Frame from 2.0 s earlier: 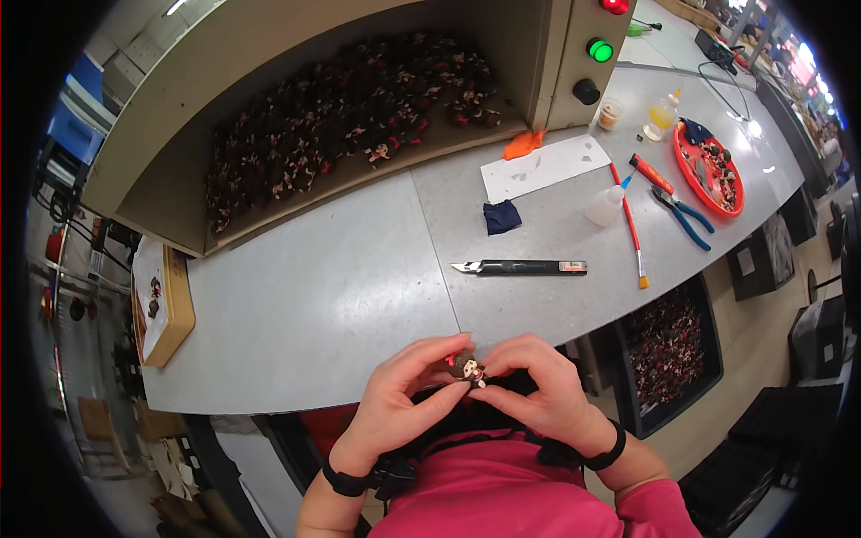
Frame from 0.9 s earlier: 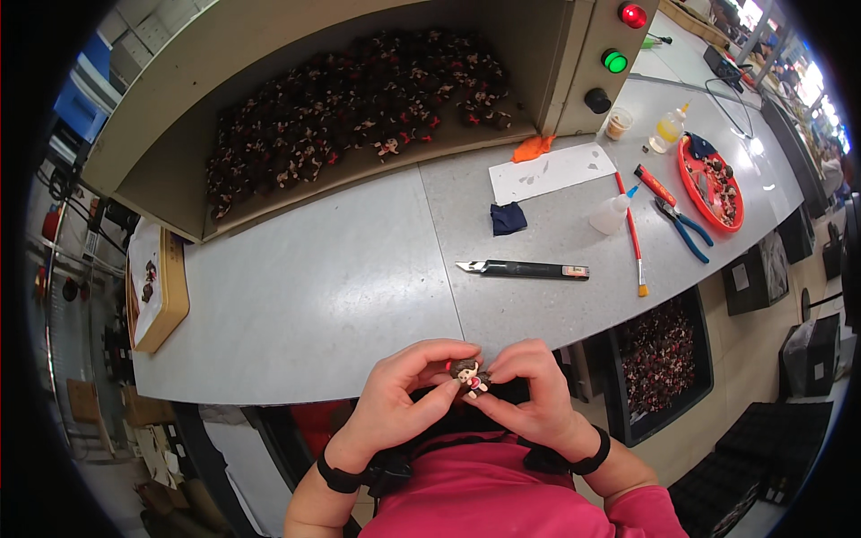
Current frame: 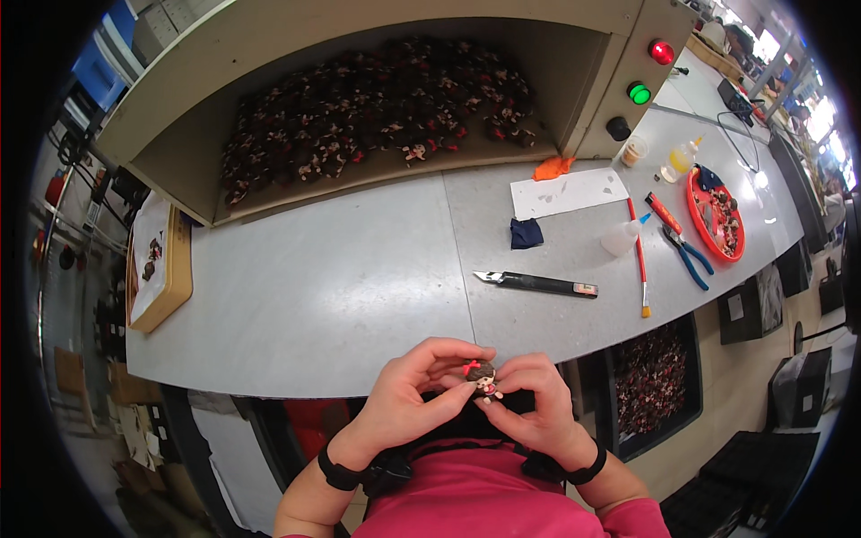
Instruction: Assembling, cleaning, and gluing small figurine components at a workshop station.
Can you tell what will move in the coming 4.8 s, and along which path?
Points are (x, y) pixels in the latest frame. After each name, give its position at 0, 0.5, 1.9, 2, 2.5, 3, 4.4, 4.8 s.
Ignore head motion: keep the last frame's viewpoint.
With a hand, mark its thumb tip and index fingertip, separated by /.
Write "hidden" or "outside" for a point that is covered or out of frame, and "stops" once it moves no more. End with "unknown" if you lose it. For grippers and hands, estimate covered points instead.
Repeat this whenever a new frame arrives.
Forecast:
small brown-haired figurine with red bow: (483, 379) (486, 380) (344, 152) hidden hidden hidden hidden hidden
small brown-haired figurine with red bow: hidden hidden hidden hidden hidden (373, 163) (450, 369) (453, 369)
left hand: (468, 387)/(476, 353) (463, 384)/(484, 356) (348, 162)/(345, 151) (323, 129)/(321, 117) (344, 99)/(338, 68) (389, 178)/(378, 158) (430, 354)/(449, 347) (442, 356)/(453, 349)
right hand: (481, 402)/(499, 383) (481, 402)/(498, 377) (501, 364)/(515, 360) (481, 368)/(494, 362) (480, 358)/(495, 355) (485, 358)/(497, 351) (459, 391)/(461, 368) (463, 394)/(464, 375)

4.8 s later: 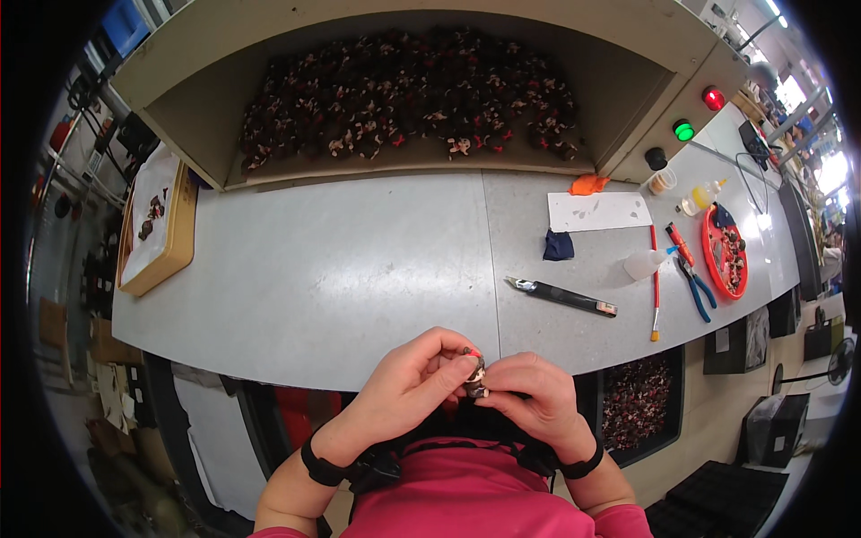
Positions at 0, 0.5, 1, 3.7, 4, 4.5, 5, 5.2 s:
small brown-haired figurine with red bow: (474, 375) (457, 367) (472, 352) (490, 380) (489, 376) (470, 364) (480, 367) (480, 368)
translucent glue bottle with blue nozzle: (644, 264) (644, 264) (649, 266) (571, 395) (625, 348) (689, 250) stops
left hand: (466, 361)/(474, 354) (457, 374)/(468, 339) (452, 345)/(479, 328) (479, 411)/(503, 352) (480, 406)/(504, 347) (465, 388)/(483, 337) stops
right hand: (478, 400)/(485, 382) (642, 318)/(667, 304) (639, 278)/(646, 260) (550, 417)/(571, 383) (617, 352)/(614, 335) (681, 256)/(694, 249) (651, 311)/(671, 284) (504, 393)/(507, 347)

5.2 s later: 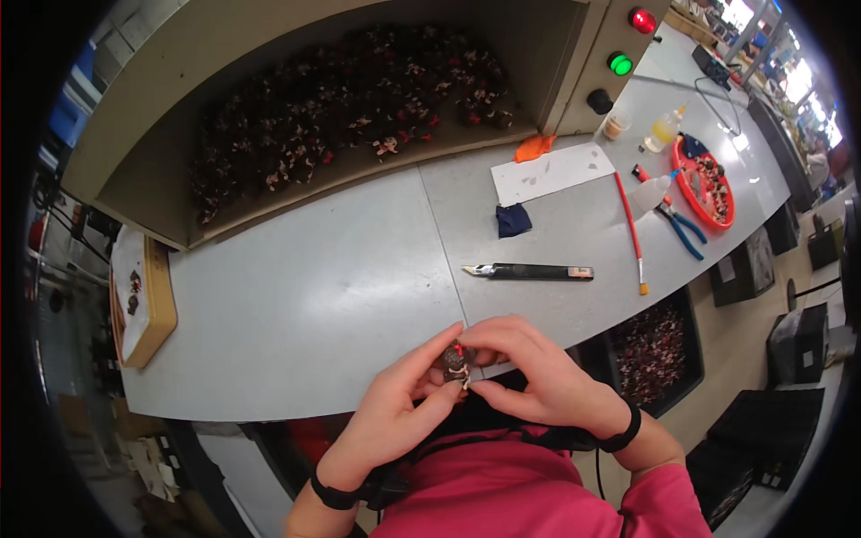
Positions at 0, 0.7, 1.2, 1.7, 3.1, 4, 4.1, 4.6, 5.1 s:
small brown-haired figurine with red bow: (456, 364) (455, 374) (451, 374) (451, 366) (466, 380) (459, 373) stops
left hand: (452, 390)/(456, 330) (450, 394)/(457, 334) (446, 392)/(455, 340) (446, 389)/(450, 342) (462, 403)/(472, 347) (454, 395)/(463, 344) stops
right hand: (487, 385)/(475, 339) (477, 388)/(460, 349) (473, 386)/(458, 349) (471, 385)/(465, 340) (481, 400)/(484, 360) (474, 395)/(483, 352) stops

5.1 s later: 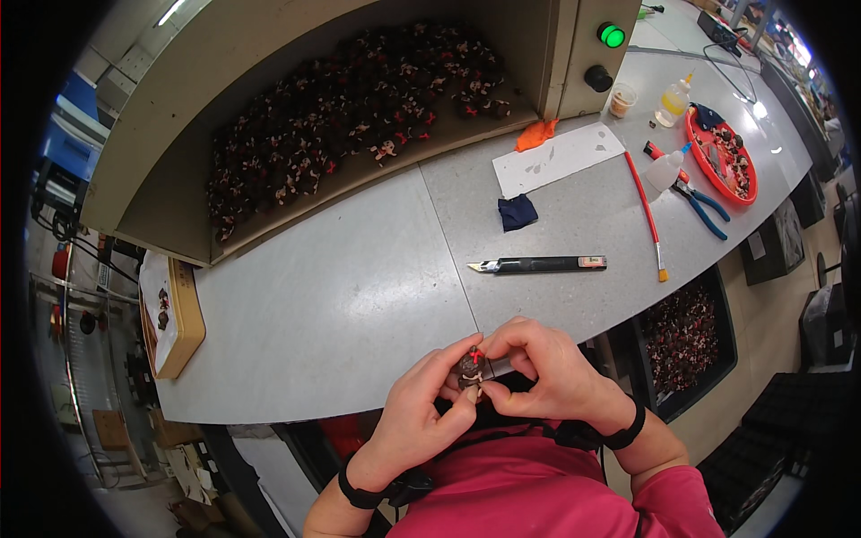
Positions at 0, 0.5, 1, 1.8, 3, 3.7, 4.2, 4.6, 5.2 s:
small brown-haired figurine with red bow: (472, 370) (471, 369) (472, 369) (474, 368) (475, 367) (466, 364) (461, 365) (463, 364) (457, 356)
left hand: (463, 390)/(474, 341) (467, 392)/(475, 339) (472, 393)/(476, 336) (474, 394)/(479, 335) (472, 394)/(481, 335) (464, 388)/(472, 330) (459, 385)/(461, 324) (462, 386)/(464, 328) (464, 377)/(458, 324)

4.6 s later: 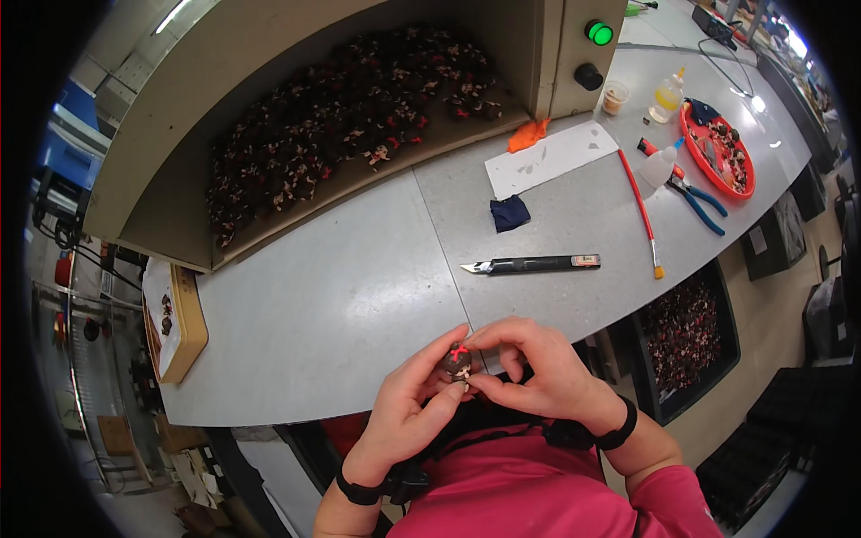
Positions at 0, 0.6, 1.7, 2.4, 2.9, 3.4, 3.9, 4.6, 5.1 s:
small brown-haired figurine with red bow: (459, 364) (452, 356) (463, 361) (474, 365) (473, 361) (474, 354) (472, 359) (475, 356) (481, 362)
translucent glue bottle with blue nozzle: (657, 168) (657, 168) (657, 168) (657, 168) (657, 168) (657, 168) (657, 168) (678, 173) (622, 346)
left hand: (458, 386)/(459, 328) (460, 377)/(453, 324) (447, 349)/(463, 330) (445, 344)/(472, 344) (454, 354)/(466, 341) (464, 368)/(467, 336) (467, 374)/(470, 335) (478, 377)/(475, 330) (485, 381)/(481, 338)
right hand: (476, 379)/(479, 341) (482, 382)/(483, 352) (479, 385)/(488, 358) (487, 384)/(497, 353) (482, 384)/(493, 351) (484, 370)/(492, 344) (479, 380)/(489, 348) (672, 189)/(680, 179) (601, 367)/(612, 330)

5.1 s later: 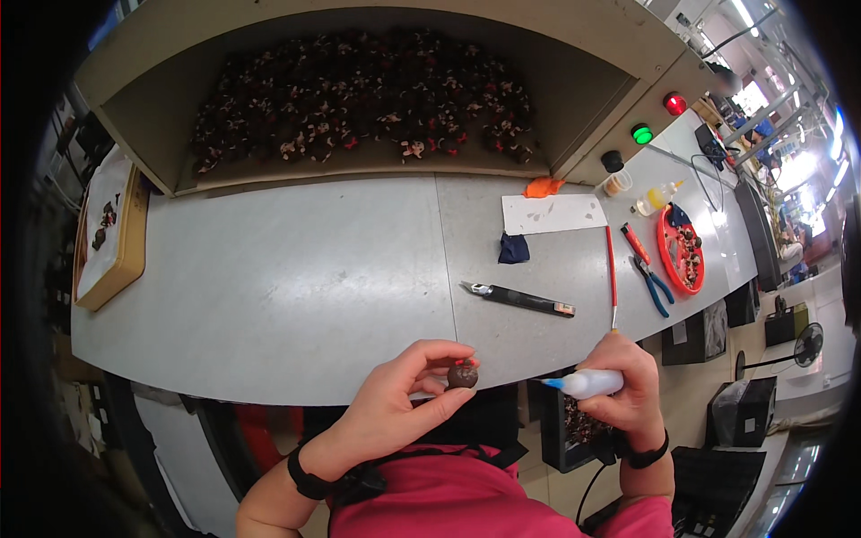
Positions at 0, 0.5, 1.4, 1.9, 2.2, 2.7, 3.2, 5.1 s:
small brown-haired figurine with red bow: (461, 377) (464, 381) (464, 384) (465, 382) (458, 378) (426, 372) (317, 336) (329, 340)
translucent glue bottle with blue nozzle: (589, 383) (562, 380) (554, 381) (573, 372) (633, 313) (628, 261) (620, 261) (620, 261)
left hand: (462, 396)/(465, 354) (464, 400)/(467, 358) (465, 407)/(471, 357) (465, 401)/(475, 355) (456, 395)/(469, 364) (429, 385)/(434, 351) (314, 341)/(319, 308) (337, 350)/(338, 316)
right hand: (571, 397)/(588, 368) (546, 399)/(558, 371) (537, 401)/(554, 372) (546, 401)/(559, 370) (635, 325)/(621, 302) (618, 268)/(632, 264) (685, 265)/(684, 261) (667, 239)/(667, 261)

